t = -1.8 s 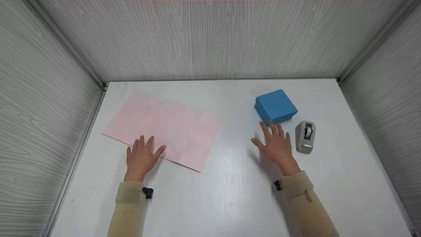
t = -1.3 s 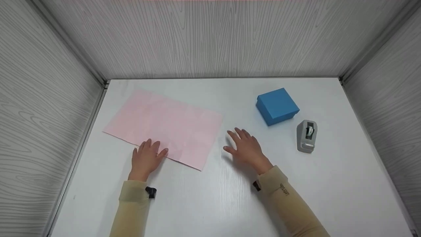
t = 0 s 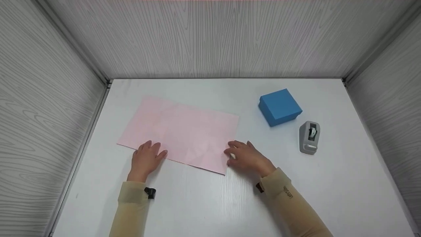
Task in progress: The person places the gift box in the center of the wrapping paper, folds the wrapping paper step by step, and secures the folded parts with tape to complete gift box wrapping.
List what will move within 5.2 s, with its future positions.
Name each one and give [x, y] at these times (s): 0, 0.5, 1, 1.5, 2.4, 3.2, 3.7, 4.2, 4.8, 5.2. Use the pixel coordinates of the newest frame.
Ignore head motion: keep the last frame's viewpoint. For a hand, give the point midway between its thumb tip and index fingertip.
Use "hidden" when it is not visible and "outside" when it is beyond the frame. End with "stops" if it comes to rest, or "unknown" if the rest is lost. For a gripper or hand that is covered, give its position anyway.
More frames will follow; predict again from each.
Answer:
pink and purple wrapping paper: [183, 134] [186, 134] [185, 134] [185, 135] [186, 134] [187, 134] [189, 134] [206, 139] [218, 145] [218, 146]
left hand: [160, 144] [163, 146] [163, 146] [163, 146] [147, 137] [129, 140] [129, 134] [144, 146] [156, 165] [168, 151]
right hand: [223, 154] [232, 133] [232, 124] [229, 123] [231, 136] [233, 136] [236, 134] [257, 136] [272, 136] [259, 143]

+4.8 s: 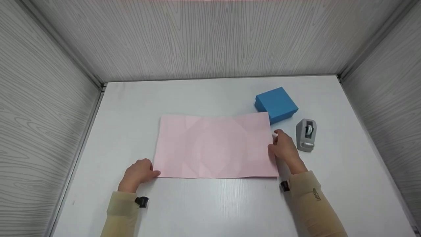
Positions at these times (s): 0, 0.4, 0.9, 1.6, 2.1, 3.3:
blue gift box: [276, 105] [276, 105] [276, 105] [276, 105] [276, 105] [255, 97]
left hand: [153, 168] [165, 154] [169, 160] [170, 154] [176, 140] [203, 124]
right hand: [269, 135] [256, 142] [253, 144] [256, 136] [280, 113] [265, 99]

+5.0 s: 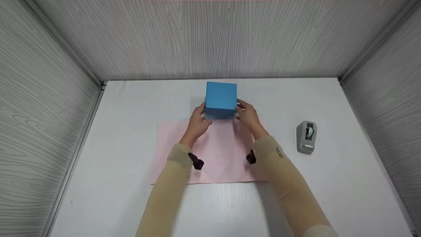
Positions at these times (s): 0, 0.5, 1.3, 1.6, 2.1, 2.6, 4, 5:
pink and purple wrapping paper: [214, 151] [214, 151] [214, 151] [214, 151] [214, 151] [213, 161] [221, 156] [221, 156]
blue gift box: [221, 100] [217, 106] [216, 121] [215, 130] [215, 138] [219, 133] [219, 133] [223, 129]
left hand: [205, 108] [200, 106] [199, 124] [199, 133] [199, 140] [186, 151] [193, 135] [206, 132]
right hand: [234, 100] [231, 104] [230, 121] [230, 130] [229, 138] [242, 149] [247, 133] [236, 128]

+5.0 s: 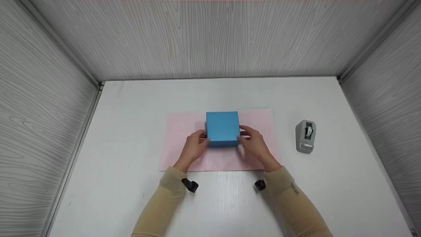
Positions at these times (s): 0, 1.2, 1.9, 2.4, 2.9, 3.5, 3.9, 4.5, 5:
left hand: [205, 132] [204, 138] [203, 138] [203, 137] [203, 138] [194, 146] [191, 150] unknown
right hand: [235, 128] [235, 136] [234, 136] [234, 136] [234, 136] [245, 142] [255, 146] [264, 142] [266, 141]

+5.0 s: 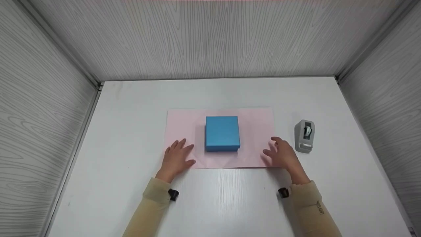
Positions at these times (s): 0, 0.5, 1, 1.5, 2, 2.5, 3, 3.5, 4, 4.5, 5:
pink and purple wrapping paper: [222, 156] [222, 156] [221, 156] [221, 156] [220, 157] [213, 157] [211, 157] [220, 140] stops
right hand: [265, 141] [269, 138] [275, 139] [270, 139] [255, 138] [236, 142] [228, 144] [234, 133] [230, 129] [227, 129] [230, 126]

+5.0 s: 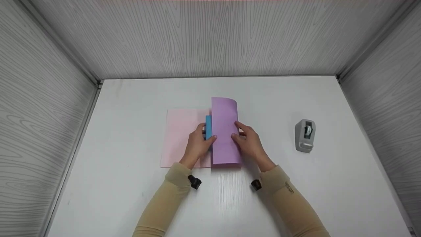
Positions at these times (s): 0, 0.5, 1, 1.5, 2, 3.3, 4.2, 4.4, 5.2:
left hand: [209, 126] [209, 126] [209, 126] [209, 126] [209, 126] [209, 126] [166, 136] [160, 137] [157, 139]
right hand: [230, 125] [229, 126] [229, 125] [230, 113] [232, 111] [228, 126] stops

